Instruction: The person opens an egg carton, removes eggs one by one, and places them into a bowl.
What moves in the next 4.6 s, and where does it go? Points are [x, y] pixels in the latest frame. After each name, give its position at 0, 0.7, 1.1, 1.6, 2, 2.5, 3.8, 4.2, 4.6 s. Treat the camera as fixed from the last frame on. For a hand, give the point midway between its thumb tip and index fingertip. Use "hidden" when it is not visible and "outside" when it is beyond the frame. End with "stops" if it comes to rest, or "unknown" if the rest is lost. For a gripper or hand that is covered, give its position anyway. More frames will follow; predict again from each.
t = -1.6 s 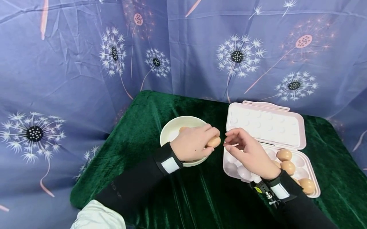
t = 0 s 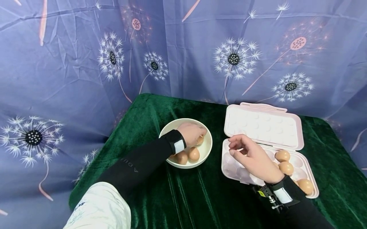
brown egg: [282, 156] [282, 156] [282, 156] [282, 156] [277, 155] [279, 154] [225, 145] [221, 144] [218, 144]
left hand: [201, 138] [214, 146] [219, 155] [222, 158] [221, 159] [220, 158] [228, 147] [227, 145] [222, 143]
right hand: [232, 146] [242, 149] [269, 141] [283, 150] [280, 154] [281, 154] [229, 142] [226, 142] [223, 142]

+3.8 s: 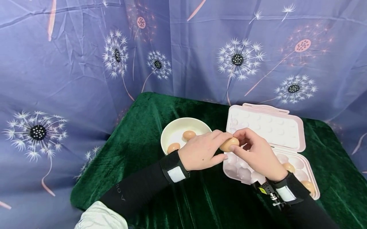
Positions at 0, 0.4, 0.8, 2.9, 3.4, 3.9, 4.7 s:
brown egg: [230, 144] [226, 143] [223, 143] [190, 132] [189, 133] stops
left hand: [232, 147] [230, 144] [226, 142] [195, 131] [193, 131] [210, 132] [223, 154]
right hand: [233, 142] [229, 142] [227, 142] [235, 146] [236, 147] [240, 152] [247, 163]

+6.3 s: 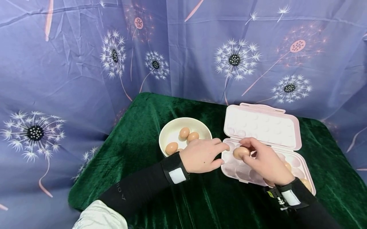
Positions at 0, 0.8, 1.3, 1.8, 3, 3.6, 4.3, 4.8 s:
brown egg: [241, 153] [226, 153] [224, 152] [222, 150] [200, 136] [197, 140] [196, 142] hidden
left hand: [227, 156] [230, 155] [230, 152] [227, 150] [200, 137] [198, 139] [201, 140] [216, 147]
right hand: [242, 149] [227, 145] [225, 145] [224, 143] [229, 146] [230, 147] [234, 151] [262, 153]

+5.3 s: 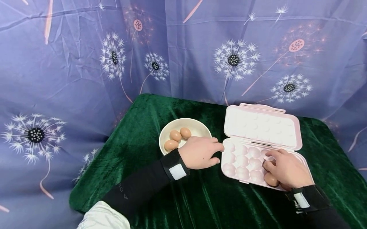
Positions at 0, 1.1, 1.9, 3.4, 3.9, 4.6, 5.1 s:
brown egg: [270, 165] [269, 163] [242, 154] [222, 153] [216, 150] [199, 137] [202, 136]
left hand: [221, 157] [221, 158] [229, 153] [228, 153] [218, 151] [199, 140] [200, 139]
right hand: [266, 159] [266, 162] [245, 148] [225, 144] [228, 146] stops

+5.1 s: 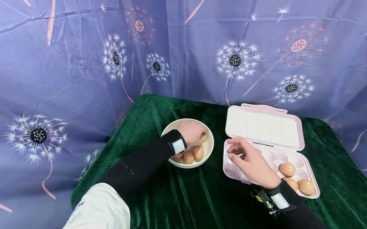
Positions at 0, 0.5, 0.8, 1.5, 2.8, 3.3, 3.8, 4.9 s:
brown egg: [287, 169] [287, 169] [287, 169] [287, 169] [287, 169] [288, 169] [288, 166] [233, 152]
left hand: [201, 140] [209, 138] [208, 142] [204, 141] [235, 157] [233, 159] [233, 159] [237, 154]
right hand: [230, 148] [232, 150] [232, 150] [233, 151] [284, 161] [285, 165] [285, 162] [235, 144]

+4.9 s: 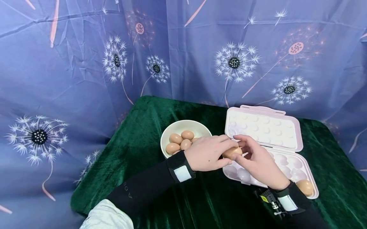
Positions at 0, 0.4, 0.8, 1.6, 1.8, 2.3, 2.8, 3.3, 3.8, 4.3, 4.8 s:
brown egg: [233, 153] [230, 153] [228, 153] [217, 146] [211, 142] [203, 138] [201, 141] [201, 140] [201, 139] [199, 138] [198, 137]
left hand: [237, 155] [235, 156] [232, 155] [221, 146] [215, 144] [205, 140] [199, 142] [200, 143] [200, 145] [201, 144] [221, 146]
right hand: [235, 145] [230, 145] [228, 145] [233, 147] [234, 147] [235, 149] [234, 150] [234, 152] [234, 152] [234, 153] [241, 156]

